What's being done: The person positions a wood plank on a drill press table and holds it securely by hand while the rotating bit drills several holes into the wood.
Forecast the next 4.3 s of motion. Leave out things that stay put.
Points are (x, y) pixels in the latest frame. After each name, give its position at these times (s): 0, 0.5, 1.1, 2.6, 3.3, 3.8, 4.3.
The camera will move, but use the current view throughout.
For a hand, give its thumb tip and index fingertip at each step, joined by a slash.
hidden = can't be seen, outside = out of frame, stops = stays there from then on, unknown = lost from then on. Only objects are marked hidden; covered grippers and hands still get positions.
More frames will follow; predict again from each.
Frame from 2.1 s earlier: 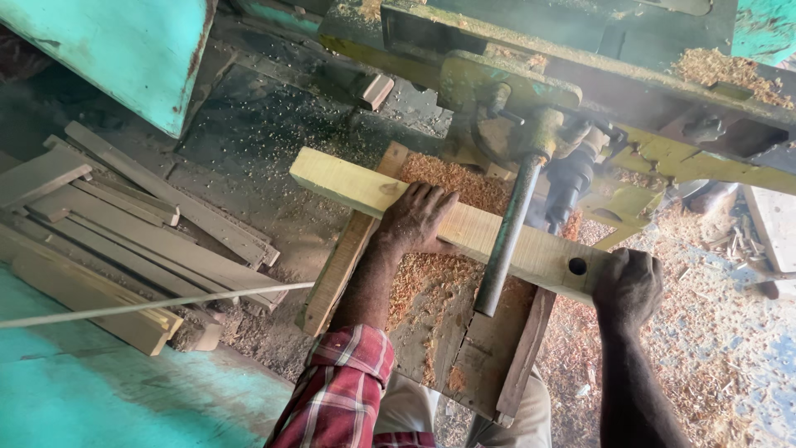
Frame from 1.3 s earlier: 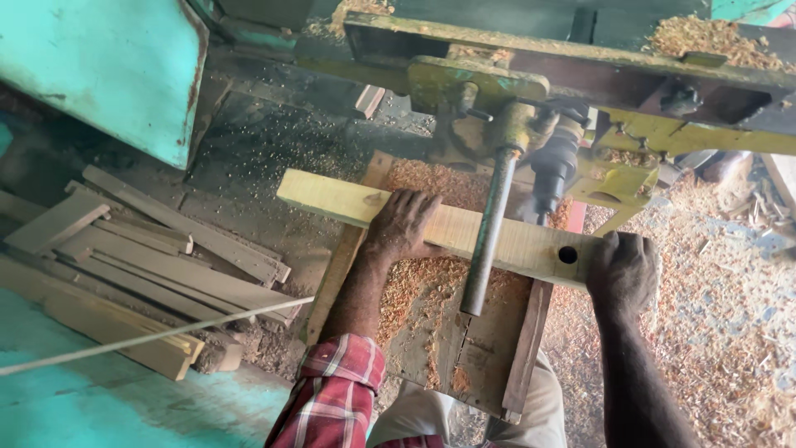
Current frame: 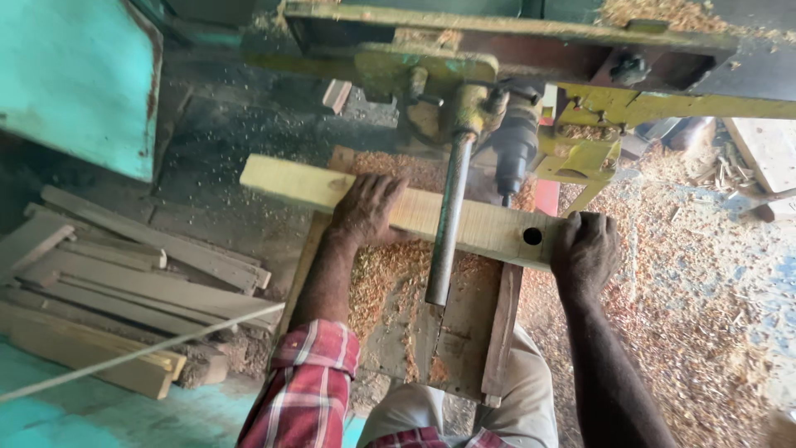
pale wood plank with a round hole: (423, 214) (423, 210) (421, 207) (421, 212) (420, 210) (419, 218) (422, 264)
left hand: (412, 244)/(403, 176) (415, 239)/(408, 171) (414, 238)/(405, 171) (415, 241)/(403, 174) (414, 241)/(403, 172) (421, 252)/(406, 185) (413, 275)/(415, 226)
right hand: (574, 215)/(579, 223) (577, 225)/(581, 229) (574, 227)/(580, 231) (573, 222)/(577, 229) (576, 222)/(581, 231) (571, 228)/(575, 231) (591, 304)/(596, 306)

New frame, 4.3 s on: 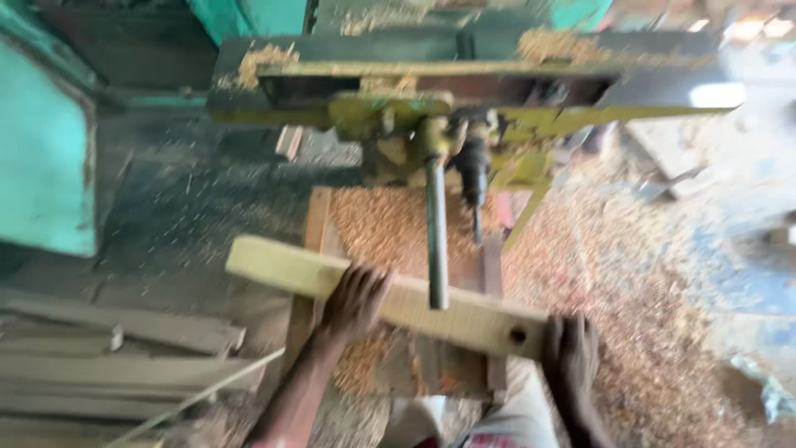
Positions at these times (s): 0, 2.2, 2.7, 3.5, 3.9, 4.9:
pale wood plank with a round hole: (404, 302) (380, 262) (400, 280) (391, 274) (389, 275) (388, 268)
left hand: (395, 313)/(394, 267) (353, 266)/(354, 232) (384, 315)/(357, 248) (393, 311)/(373, 249) (388, 305)/(372, 234) (386, 300)/(370, 237)

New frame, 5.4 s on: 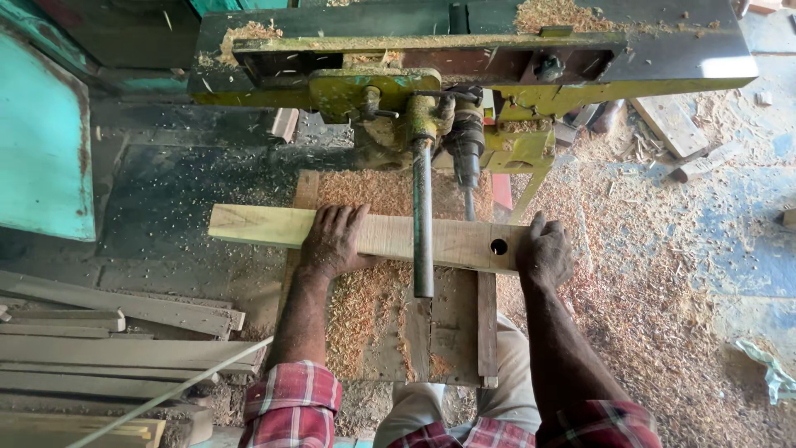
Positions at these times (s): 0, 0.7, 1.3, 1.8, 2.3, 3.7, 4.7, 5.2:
pale wood plank with a round hole: (383, 236) (392, 241) (402, 253) (391, 238) stops
left hand: (383, 267)/(362, 203) (387, 270)/(362, 210) (398, 280)/(364, 227) (391, 269)/(364, 208) stops
right hand: (540, 215)/(538, 235) (538, 204)/(538, 226) (536, 198)/(537, 219) (540, 205)/(538, 224) (539, 207)/(538, 228) (542, 207)/(541, 230) (546, 205)/(549, 221) (537, 209)/(544, 222)

